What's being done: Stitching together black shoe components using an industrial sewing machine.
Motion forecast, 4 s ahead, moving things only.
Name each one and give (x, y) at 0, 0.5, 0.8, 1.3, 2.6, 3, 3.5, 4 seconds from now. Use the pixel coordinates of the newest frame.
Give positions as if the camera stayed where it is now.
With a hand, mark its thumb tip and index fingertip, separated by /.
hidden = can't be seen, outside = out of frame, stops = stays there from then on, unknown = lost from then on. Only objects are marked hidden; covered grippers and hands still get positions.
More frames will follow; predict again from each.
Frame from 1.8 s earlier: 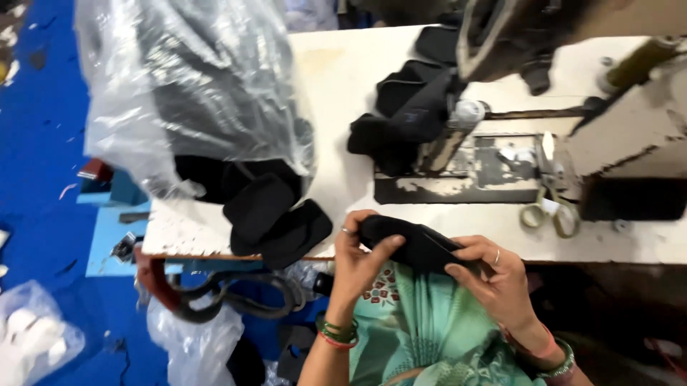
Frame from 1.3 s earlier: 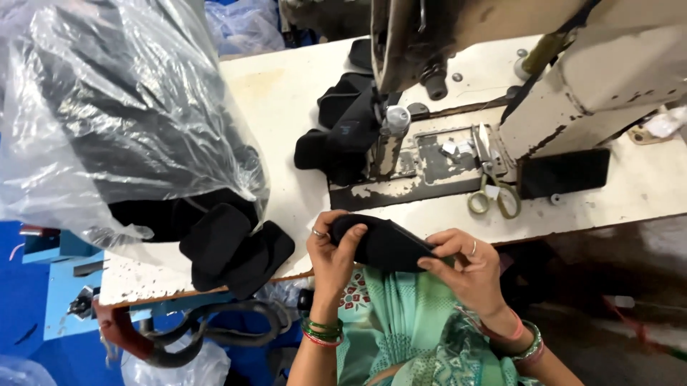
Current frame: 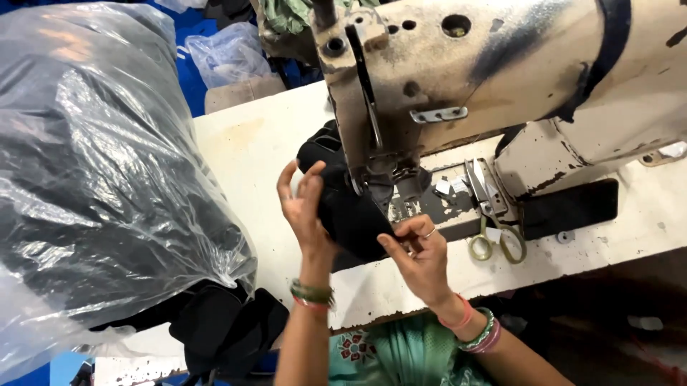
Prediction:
black padded shoe tongue: (349, 212) (342, 208) (343, 208) (345, 204) (327, 211) (327, 213) (332, 205) (350, 217)
left hand: (318, 189)/(307, 173) (363, 237)/(349, 204) (365, 236)/(348, 198) (366, 238)/(348, 193) (358, 228)/(347, 204) (365, 228)/(356, 207) (319, 218)/(280, 205) (341, 238)/(344, 229)
right hand: (385, 238)/(400, 236) (381, 241)/(388, 227) (546, 217)/(551, 179) (666, 159)/outside (386, 238)/(379, 227) (378, 224)/(371, 224) (373, 206)/(373, 216) (371, 223)/(368, 216)

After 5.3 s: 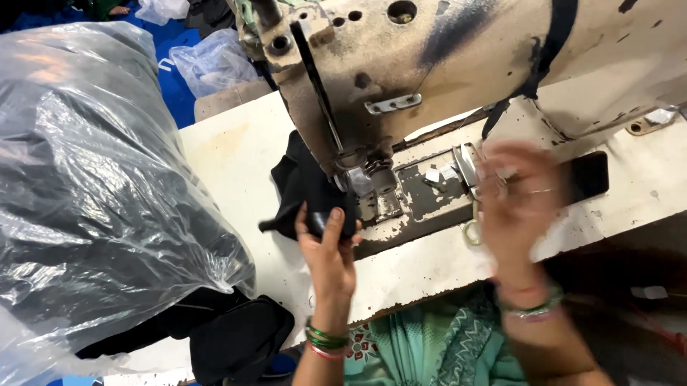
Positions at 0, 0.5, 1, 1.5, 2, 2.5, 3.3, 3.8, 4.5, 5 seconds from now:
black padded shoe tongue: (327, 198) (326, 184) (335, 176) (335, 176) (335, 176) (335, 176) (335, 176) (335, 176) hidden hidden
black padded shoe tongue: (238, 337) (238, 337) (238, 337) (241, 325) (255, 321) (367, 332) (388, 289) (388, 223) (358, 202) (347, 197)
left hand: (337, 213)/(311, 201) (332, 195)/(290, 183) (283, 313)/(281, 302) (283, 314)/(242, 293) (245, 318)/(203, 303) (333, 363)/(349, 355) (363, 266)/(359, 256) (360, 196)/(361, 195) (349, 221)/(334, 204) (364, 224)/(344, 187)
right hand: (484, 168)/(498, 158) (621, 132)/(671, 109) (416, 274)/(411, 266) (403, 293)/(396, 285) (402, 302)/(393, 295) (394, 321)/(375, 293) (439, 298)/(434, 291) (425, 233)/(443, 230) (390, 225)/(408, 219) (618, 128)/(627, 121)

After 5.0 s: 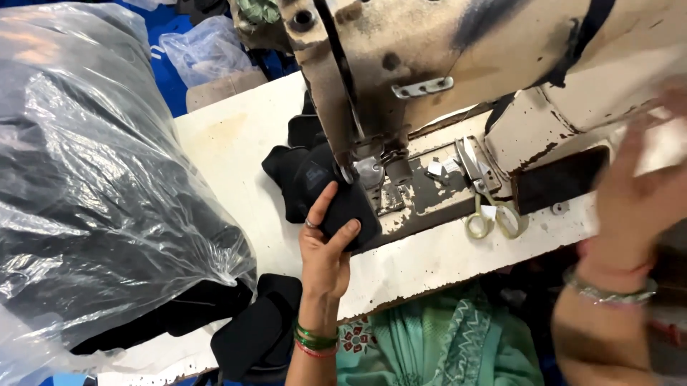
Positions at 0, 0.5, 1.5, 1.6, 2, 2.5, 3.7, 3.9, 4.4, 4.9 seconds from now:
black padded shoe tongue: (338, 198) (339, 195) (311, 186) (312, 197) (314, 207) (317, 205) (346, 213) (339, 201) (320, 180) (324, 169)
left hand: (356, 225)/(336, 188) (364, 229)/(339, 179) (353, 212)/(313, 171) (359, 226)/(314, 185) (346, 216)/(337, 195) (324, 210)/(304, 189) (358, 233)/(312, 215) (350, 223)/(302, 208) (332, 195)/(292, 173) (321, 234)/(290, 215)

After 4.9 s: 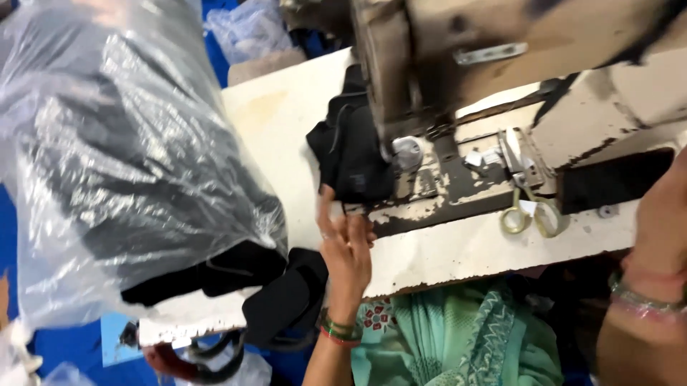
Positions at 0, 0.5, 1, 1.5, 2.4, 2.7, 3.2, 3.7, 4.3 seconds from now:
black padded shoe tongue: (277, 305) (275, 312) (317, 297) (386, 287) (400, 196) (386, 185) (375, 186) (375, 172) (368, 155)
black padded shoe tongue: (307, 270) (307, 270) (347, 251) (406, 248) stops
left hand: (355, 215)/(324, 195) (295, 319)/(261, 299) (307, 321)/(304, 292) (365, 275)/(359, 261) (380, 173)/(367, 155) (372, 156)/(360, 133) (395, 207)/(373, 178) (390, 199)/(367, 156) (390, 175)/(361, 131)

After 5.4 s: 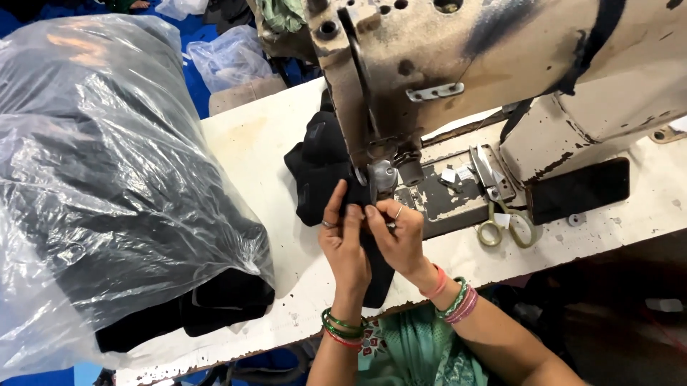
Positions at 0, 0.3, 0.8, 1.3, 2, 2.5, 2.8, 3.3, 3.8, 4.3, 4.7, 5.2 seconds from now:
black padded shoe tongue: (335, 195) (334, 198) (357, 221) (354, 206) (335, 182) (342, 179) stops
black padded shoe tongue: (376, 270) (376, 270) (376, 270) (376, 270) (376, 270) (372, 258) (379, 257) (381, 254) (379, 256) (365, 264) (410, 297) (392, 296)
chain of black shoe tongues: (319, 139) (319, 139) (319, 139) (319, 139) (319, 139) (319, 139) (323, 133) (336, 136) (327, 121) stops
left hand: (351, 206)/(340, 184) (324, 209)/(292, 194) (356, 247)/(355, 234) (366, 231)/(350, 217) (346, 200)/(317, 178) (383, 278)/(368, 264) (394, 283)/(381, 263) (391, 286)/(385, 264) (390, 288)/(383, 264) (359, 282)/(352, 267) (397, 303)/(384, 274) (374, 284)/(359, 251)
right hand: (371, 208)/(371, 214) (380, 197)/(376, 205) (379, 216)/(376, 206) (394, 209)/(396, 189) (634, 141)/outside (453, 159)/(450, 151) (389, 149)/(385, 136) (399, 128)/(392, 121) (427, 100)/(407, 101) (431, 239)/(421, 228) (440, 304)/(441, 275) (454, 309)/(453, 307)

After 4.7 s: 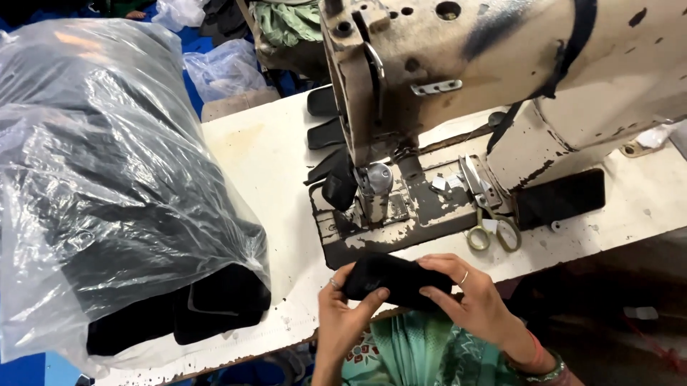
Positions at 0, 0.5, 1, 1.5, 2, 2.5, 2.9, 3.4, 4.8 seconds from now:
black padded shoe tongue: (397, 282) (381, 281) (374, 232) (348, 189) (336, 193) (343, 188) (339, 174) (333, 195) (338, 211)
left hand: (385, 291)/(373, 265) (364, 271)/(350, 241) (358, 213)/(351, 202) (337, 175)/(309, 152) (345, 223)/(335, 190) (352, 226)/(333, 183) (348, 206)/(328, 168) (363, 230)/(323, 191) (329, 234)/(318, 218)
right hand: (424, 291)/(425, 263) (438, 297)/(437, 295) (420, 255)/(424, 252) (384, 219)/(401, 202) (476, 188)/(481, 177) (602, 146)/(638, 128) (457, 228)/(456, 220) (391, 244)/(389, 230) (366, 217)/(359, 213)

